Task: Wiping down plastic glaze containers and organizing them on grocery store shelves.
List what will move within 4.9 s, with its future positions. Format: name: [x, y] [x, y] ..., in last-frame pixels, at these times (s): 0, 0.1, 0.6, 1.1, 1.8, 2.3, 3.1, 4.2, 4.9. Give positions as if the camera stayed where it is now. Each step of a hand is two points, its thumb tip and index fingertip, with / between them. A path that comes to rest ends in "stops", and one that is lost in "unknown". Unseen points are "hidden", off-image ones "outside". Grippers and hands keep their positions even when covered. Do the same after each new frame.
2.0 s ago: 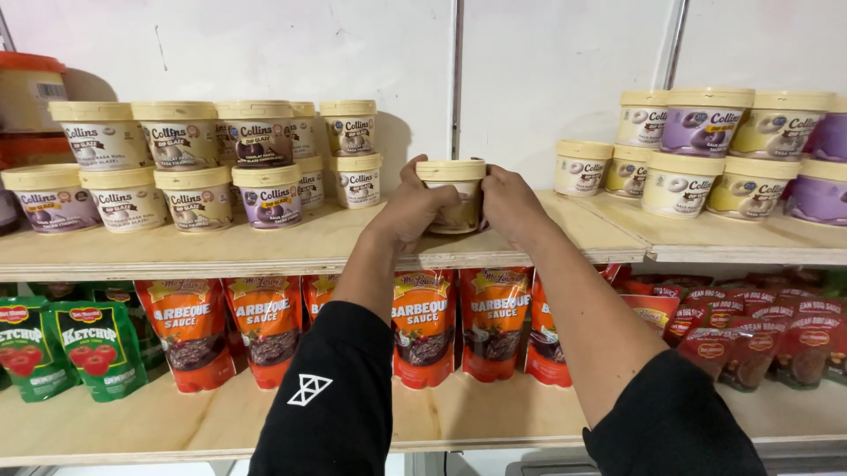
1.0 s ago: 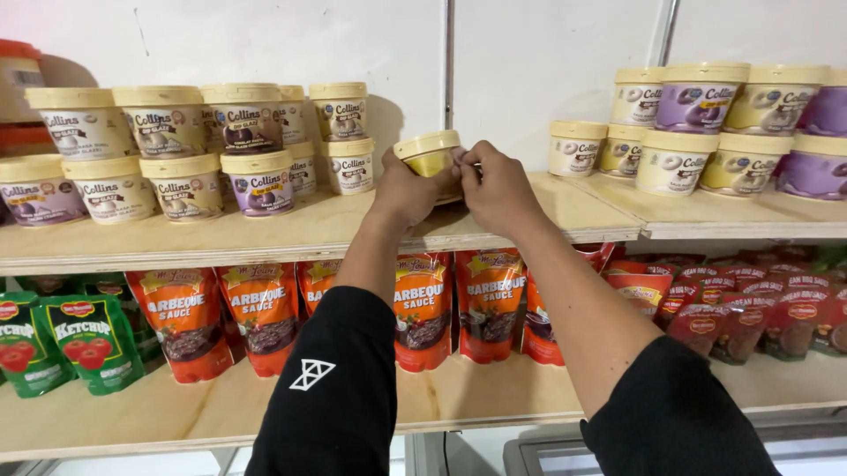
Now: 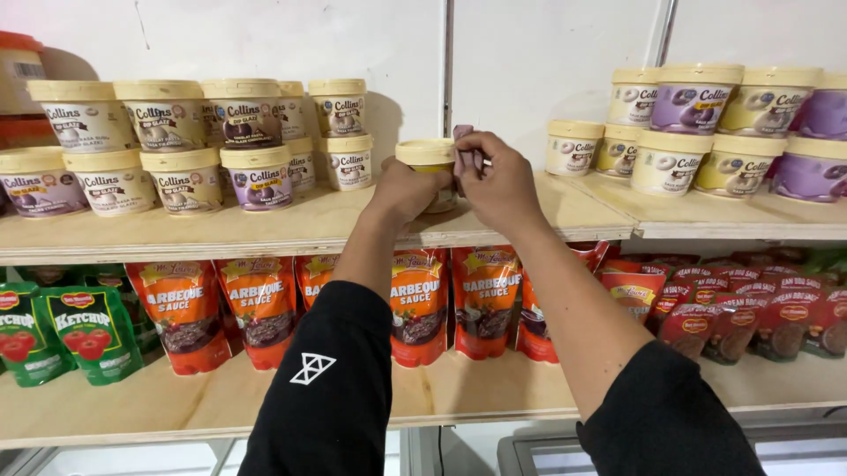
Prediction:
small yellow Collins glaze tub: [429, 175] [430, 174] [439, 173] [434, 170] [443, 178] [438, 174] [441, 161] [468, 157] [497, 164]
small purple cloth: [466, 147] [466, 153] [481, 147] [454, 149] [478, 166] [472, 142] [456, 152] hidden [463, 199]
left hand: [452, 173]/[421, 162] [450, 178]/[428, 158] [461, 181]/[414, 147] [456, 177]/[408, 153] [460, 180]/[409, 143] [464, 180]/[395, 133] [467, 173]/[411, 148] [478, 170]/[447, 156] [466, 199]/[470, 177]
right hand: [458, 155]/[457, 144] [461, 166]/[464, 132] [475, 157]/[479, 160] [458, 160]/[454, 154] [478, 159]/[485, 160] [472, 156]/[473, 149] [467, 162]/[463, 157] [462, 179]/[497, 141] [509, 158]/[508, 120]

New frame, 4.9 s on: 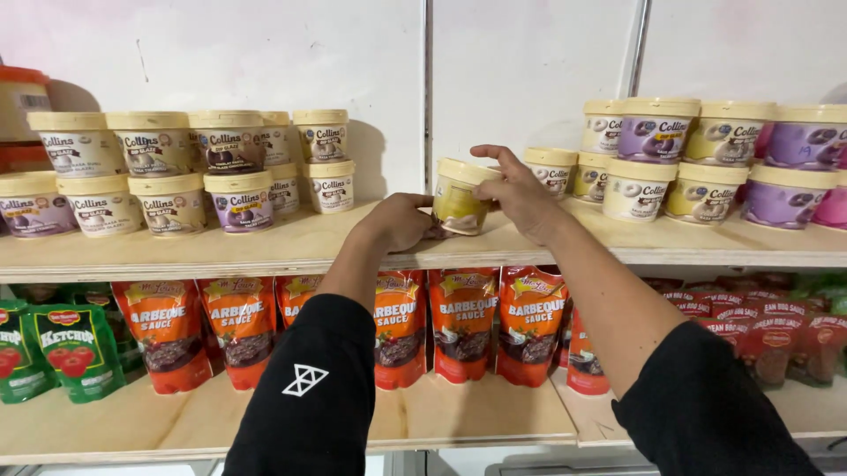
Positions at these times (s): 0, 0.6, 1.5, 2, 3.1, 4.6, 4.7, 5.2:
small yellow Collins glaze tub: [463, 196] [467, 200] [490, 203] [547, 126] stops
left hand: [436, 227]/[442, 206] [436, 226]/[431, 227] [436, 228]/[424, 225] [447, 222]/[427, 217] [443, 223]/[422, 217] [447, 222]/[426, 220] stops
right hand: [473, 190]/[474, 154] [482, 190]/[463, 172] [495, 196]/[490, 178] [541, 122]/[566, 106] [555, 115]/[549, 93] [452, 232]/[468, 193] [453, 227]/[456, 192] [460, 199]/[452, 183]

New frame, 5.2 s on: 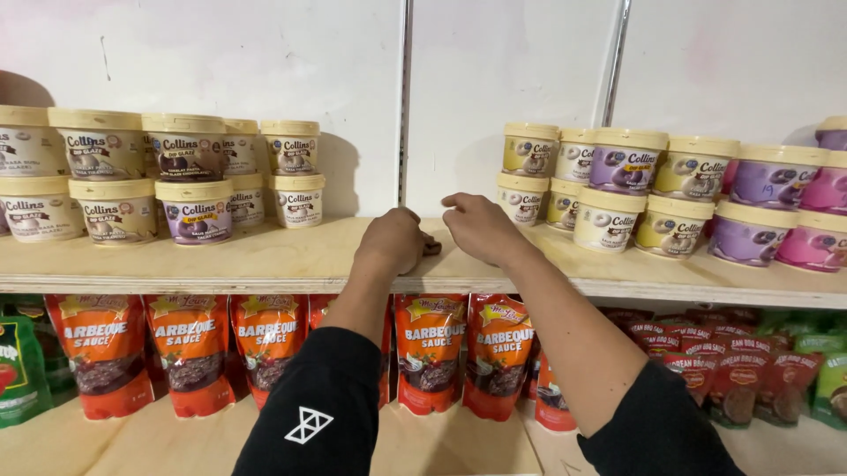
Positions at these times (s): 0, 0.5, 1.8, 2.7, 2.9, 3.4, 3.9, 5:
small yellow Collins glaze tub: [529, 149] [529, 149] [490, 145] stops
small white Collins glaze tub: [521, 200] [514, 190] [483, 199] stops
right hand: [442, 220]/[435, 203] [490, 198]/[504, 153] [478, 195]/[473, 175] [472, 200]/[468, 167] [472, 202]/[462, 170] [478, 196]/[465, 174] [489, 195]/[471, 173] [486, 186]/[521, 137]

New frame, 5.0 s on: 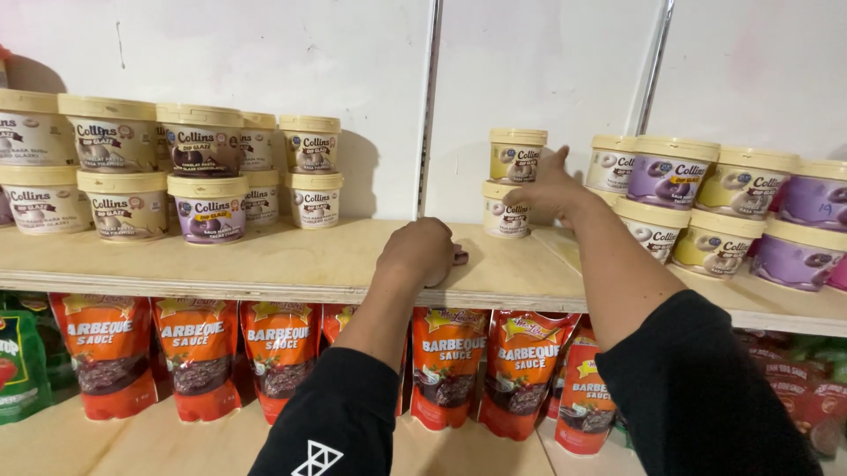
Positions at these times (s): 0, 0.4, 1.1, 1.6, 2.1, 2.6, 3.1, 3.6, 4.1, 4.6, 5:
small purple cloth: [459, 255] [462, 255] [464, 255] [464, 255] [464, 255] [461, 254] [448, 233] [446, 243] [471, 219] [439, 200] [428, 199]
small yellow Collins glaze tub: [310, 144] [310, 144] [310, 144] [310, 144] [310, 144] [310, 144] [310, 144] [302, 134] [345, 128] [446, 222] [445, 207]
left hand: [463, 254]/[439, 258] [469, 253]/[443, 255] [468, 254]/[441, 255] [468, 256]/[443, 257] [469, 254]/[442, 259] [459, 253]/[438, 256] [449, 236]/[431, 236] [348, 166]/[337, 135] [367, 163]/[330, 129] [451, 260]/[445, 172] [456, 251]/[426, 170]
right hand: [514, 196]/[553, 147] [503, 193]/[513, 180] [520, 152]/[534, 127] [525, 155]/[542, 126] [529, 154]/[542, 130] [541, 168]/[574, 135] [450, 245]/[436, 223] [428, 254]/[433, 250] [462, 220]/[464, 209] [446, 217]/[438, 206] [447, 213]/[440, 210]

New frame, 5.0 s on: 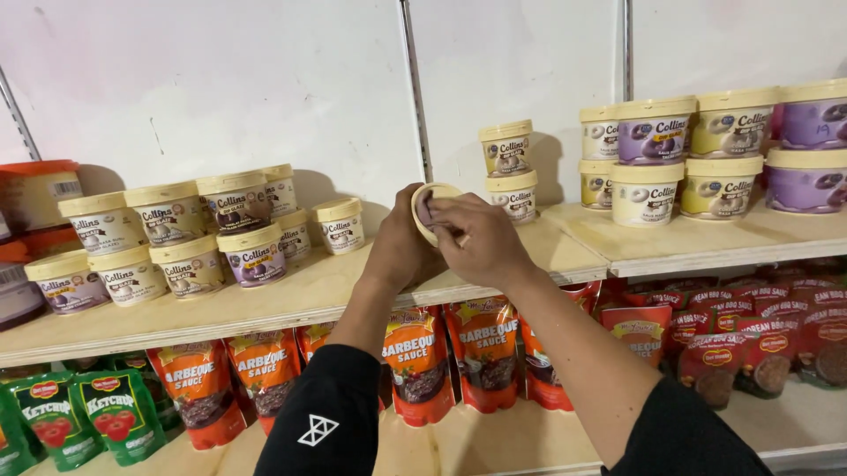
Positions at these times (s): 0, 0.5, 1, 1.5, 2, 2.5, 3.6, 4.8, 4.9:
small purple cloth: [426, 209] [454, 203] [469, 208] [459, 224] [470, 215] [463, 218] [455, 213] [438, 265] [424, 258]
small yellow Collins glaze tub: [434, 217] [437, 214] [431, 216] [421, 233] [432, 226] [428, 232] [414, 223] [432, 228] [434, 233]
left hand: [463, 249]/[421, 183] [461, 250]/[421, 190] [440, 241]/[396, 212] [446, 253]/[431, 226] [442, 242]/[396, 210] [437, 244]/[392, 198] [438, 228]/[390, 214] [447, 254]/[392, 206] [424, 253]/[410, 205]
right hand: [446, 218]/[439, 217] [451, 205]/[444, 203] [457, 216]/[462, 205] [455, 234]/[457, 235] [459, 231]/[465, 223] [455, 235]/[462, 225] [453, 230]/[460, 230] [448, 229]/[440, 193] [448, 230]/[446, 206]

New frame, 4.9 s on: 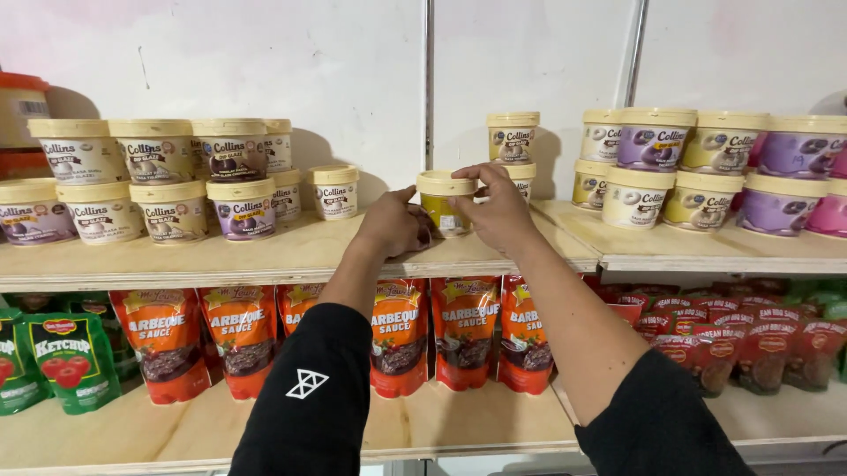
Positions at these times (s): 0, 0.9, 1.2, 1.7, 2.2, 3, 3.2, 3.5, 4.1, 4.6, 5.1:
small purple cloth: [422, 231] hidden hidden hidden hidden hidden hidden hidden hidden [451, 205] [466, 195]
small yellow Collins glaze tub: [446, 202] [533, 203] [536, 204] [544, 197] [543, 193] [548, 195] stops
small white Collins glaze tub: [335, 192] [335, 192] [335, 192] [335, 192] [335, 192] [335, 192] [335, 192] [335, 192] [335, 192] [335, 192] [353, 183]
left hand: [424, 226]/[414, 177] [473, 215]/[467, 202] [543, 243]/[502, 210] [533, 230]/[517, 222] [532, 230]/[516, 208] [536, 231]/[517, 198] [535, 232]/[516, 196] [532, 231]/[513, 191] [499, 210]/[493, 189] [417, 170]/[414, 166] [373, 189]/[337, 167]
right hand: [453, 205]/[453, 181] [531, 180]/[534, 166] [557, 194]/[560, 174] [578, 201]/[570, 162] [573, 204]/[565, 198] [581, 209]/[570, 203] [580, 207]/[569, 203] [579, 209]/[570, 205] [578, 194]/[572, 193] [449, 222]/[438, 191] [458, 204]/[454, 195]

